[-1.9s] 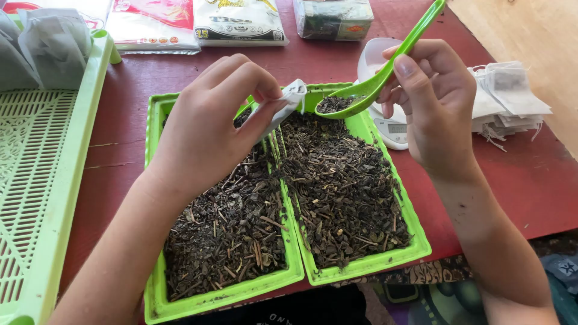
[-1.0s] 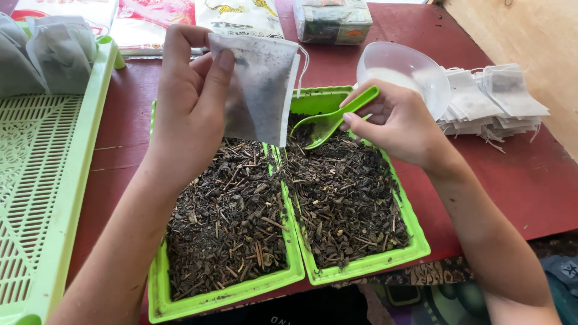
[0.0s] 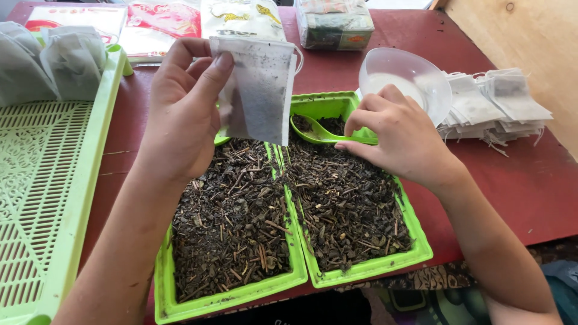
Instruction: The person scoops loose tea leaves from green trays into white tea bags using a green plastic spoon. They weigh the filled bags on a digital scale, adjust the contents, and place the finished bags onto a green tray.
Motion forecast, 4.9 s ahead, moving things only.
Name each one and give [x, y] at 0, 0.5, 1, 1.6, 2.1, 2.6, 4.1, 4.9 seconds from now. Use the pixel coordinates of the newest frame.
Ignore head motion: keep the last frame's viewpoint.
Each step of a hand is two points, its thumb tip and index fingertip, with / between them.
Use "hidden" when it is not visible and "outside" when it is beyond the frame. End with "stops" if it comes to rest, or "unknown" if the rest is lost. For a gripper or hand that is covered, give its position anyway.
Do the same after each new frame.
white drawstring tea bag: [256, 90] [266, 100] [278, 103] [306, 82] [301, 92] [305, 101] [307, 101] [299, 100]
left hand: [226, 57]/[215, 58] [242, 64]/[234, 66] [252, 78]/[250, 78] [289, 122]/[277, 110] [291, 126]/[302, 108] [300, 142]/[302, 118] [299, 151]/[306, 139] [293, 134]/[297, 108]
right hand: [337, 153]/[353, 139] [326, 124]/[317, 123] [307, 122]/[315, 128] [345, 91]/[343, 95] [313, 133]/[305, 105] [312, 139]/[303, 108] [320, 132]/[308, 114] [337, 123]/[328, 124]

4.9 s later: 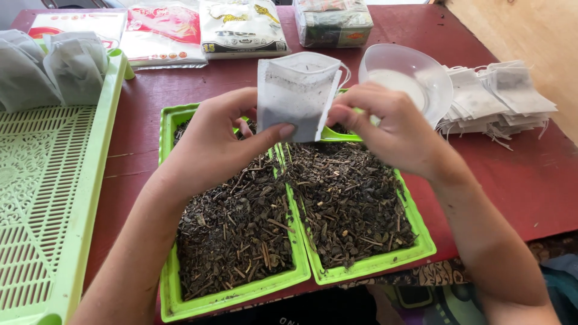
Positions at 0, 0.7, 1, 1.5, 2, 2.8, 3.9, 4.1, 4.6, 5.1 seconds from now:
white drawstring tea bag: [294, 97] [267, 78] [267, 76] [259, 68] [258, 69] [258, 76] [273, 106] [275, 112] [287, 122] [288, 128]
green plastic spoon: [336, 135] [329, 134] [331, 126] [339, 111] [335, 140] [338, 146] [348, 130] [349, 128] [346, 124] [343, 121]
left hand: [290, 131]/[293, 105] [267, 109]/[264, 72] [265, 104]/[265, 69] [257, 100]/[255, 64] [256, 100]/[252, 73] [249, 101]/[250, 83] [249, 120]/[260, 99] [250, 122]/[266, 104] [261, 128]/[278, 112] [267, 130]/[277, 114]
right hand: [334, 119]/[325, 120] [337, 145]/[351, 141] [343, 124]/[355, 120] [354, 116]/[368, 116] [345, 143]/[361, 141] [350, 139]/[358, 141] [375, 123]/[376, 125] [376, 119]/[377, 124] [353, 120]/[358, 124] [359, 89]/[354, 100]

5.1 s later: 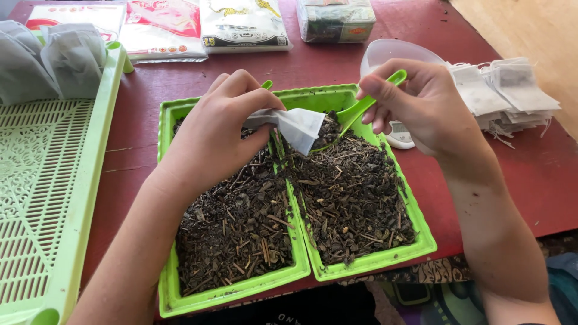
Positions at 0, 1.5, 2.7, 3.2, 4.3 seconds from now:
white drawstring tea bag: [291, 125] [295, 111] [295, 118] [292, 118] [286, 107]
green plastic spoon: [348, 118] [364, 93] [361, 98] [364, 90] [359, 95]
left hand: [270, 127]/[280, 111] [286, 126]/[284, 116] [287, 131]/[285, 120] [281, 131]/[281, 120] [282, 123]/[280, 106]
right hand: [364, 86]/[358, 98] [418, 33]/[407, 87] [420, 38]/[400, 92] [422, 34]/[406, 80] [443, 43]/[396, 64]

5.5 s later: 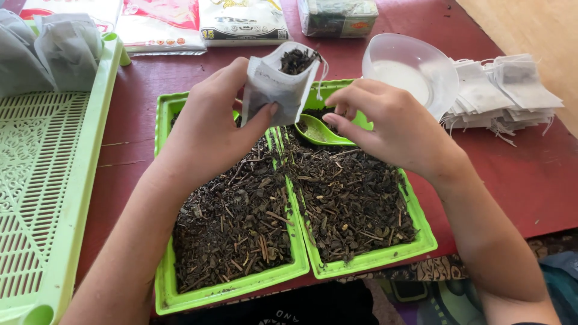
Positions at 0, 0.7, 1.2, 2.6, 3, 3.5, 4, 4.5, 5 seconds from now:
white drawstring tea bag: [278, 88] [309, 105] [304, 101] [307, 96] [305, 99] [314, 99] [339, 93] [337, 111] [348, 93]
left hand: [270, 110]/[263, 97] [289, 113]/[281, 106] [274, 87]/[271, 89] [294, 122]/[287, 120] [291, 121]/[291, 115] [290, 112]/[289, 86] [287, 110]/[292, 89] [284, 113]/[303, 95] [282, 112]/[303, 99]
right hand: [329, 121]/[330, 109] [344, 94]/[344, 92] [344, 88]/[347, 90] [320, 123]/[310, 103] [320, 121]/[308, 98] [330, 115]/[331, 101] [348, 102]/[346, 95] [341, 116]/[336, 88] [351, 97]/[359, 71]

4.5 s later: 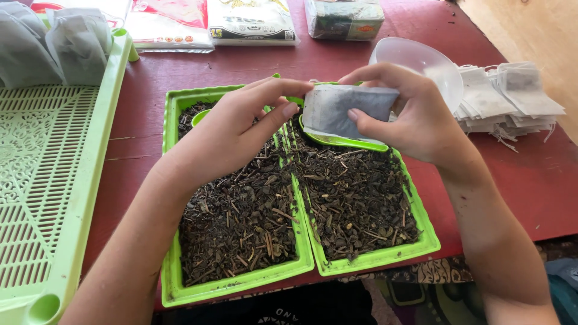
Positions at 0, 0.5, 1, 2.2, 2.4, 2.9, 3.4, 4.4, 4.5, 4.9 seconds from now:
white drawstring tea bag: [345, 110] [357, 92] [355, 97] [356, 93] [358, 89] [348, 83] [324, 88] [322, 83] [314, 85] [307, 82]
left hand: [295, 110]/[313, 93] [292, 109]/[313, 96] [285, 101]/[306, 94] [285, 99]/[304, 80] [286, 97]/[304, 81] [288, 104]/[299, 80] [288, 92]/[286, 97] [297, 109]/[294, 100] [297, 119]/[296, 105] [299, 122]/[300, 110]
right hand: [348, 115]/[345, 87] [359, 97]/[368, 72] [356, 103]/[356, 85] [355, 96]/[362, 78] [359, 92]/[371, 68] [364, 87]/[378, 70] [341, 110]/[352, 90] [330, 116]/[328, 104] [334, 110]/[339, 107] [336, 115]/[331, 91]

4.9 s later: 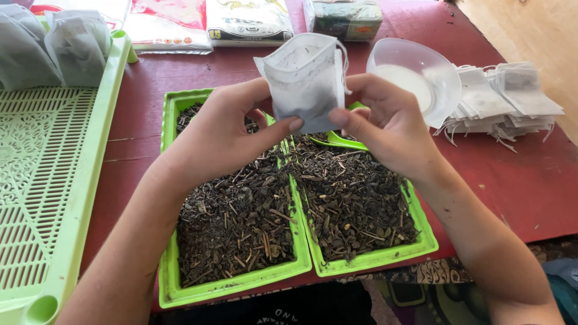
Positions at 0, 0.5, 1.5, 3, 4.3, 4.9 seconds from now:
white drawstring tea bag: [305, 84] [319, 88] [321, 84] [316, 116] [311, 118] [294, 138]
left hand: [297, 123]/[298, 112] [306, 135]/[306, 117] [305, 133]/[299, 135] [303, 129]/[282, 144] [306, 141]/[301, 128] [309, 122]/[306, 115]
right hand: [334, 117]/[329, 92] [328, 123]/[320, 101] [327, 132]/[314, 118] [322, 130]/[315, 112] [357, 97]/[344, 101] [327, 123]/[320, 126]

